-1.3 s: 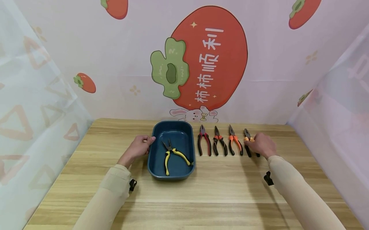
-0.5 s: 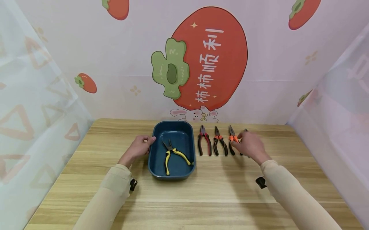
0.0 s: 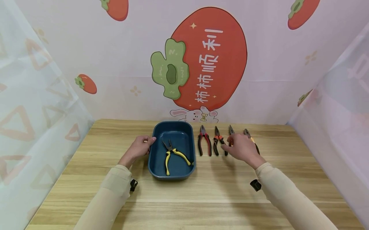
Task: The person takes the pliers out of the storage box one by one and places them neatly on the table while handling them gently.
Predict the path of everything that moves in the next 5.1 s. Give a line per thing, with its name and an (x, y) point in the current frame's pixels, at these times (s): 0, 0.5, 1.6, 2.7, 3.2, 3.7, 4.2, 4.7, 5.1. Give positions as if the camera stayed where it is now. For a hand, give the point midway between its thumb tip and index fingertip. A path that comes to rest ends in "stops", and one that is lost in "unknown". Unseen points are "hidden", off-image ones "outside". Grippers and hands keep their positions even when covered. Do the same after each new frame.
right hand: (223, 146) (211, 149) (186, 144) (168, 150) (164, 152) (163, 157) (164, 161) (166, 161) (167, 159)

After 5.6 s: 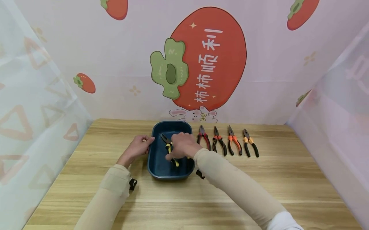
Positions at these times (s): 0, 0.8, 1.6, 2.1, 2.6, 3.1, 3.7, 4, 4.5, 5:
yellow and black needle-nose pliers: (171, 146) (178, 142) (198, 141) (210, 143) (222, 142) (234, 143) (246, 142) (251, 142) (260, 141) (265, 142)
right hand: (166, 153) (178, 154) (198, 153) (210, 154) (222, 153) (232, 153) (243, 151) (249, 149) (259, 147) (262, 151)

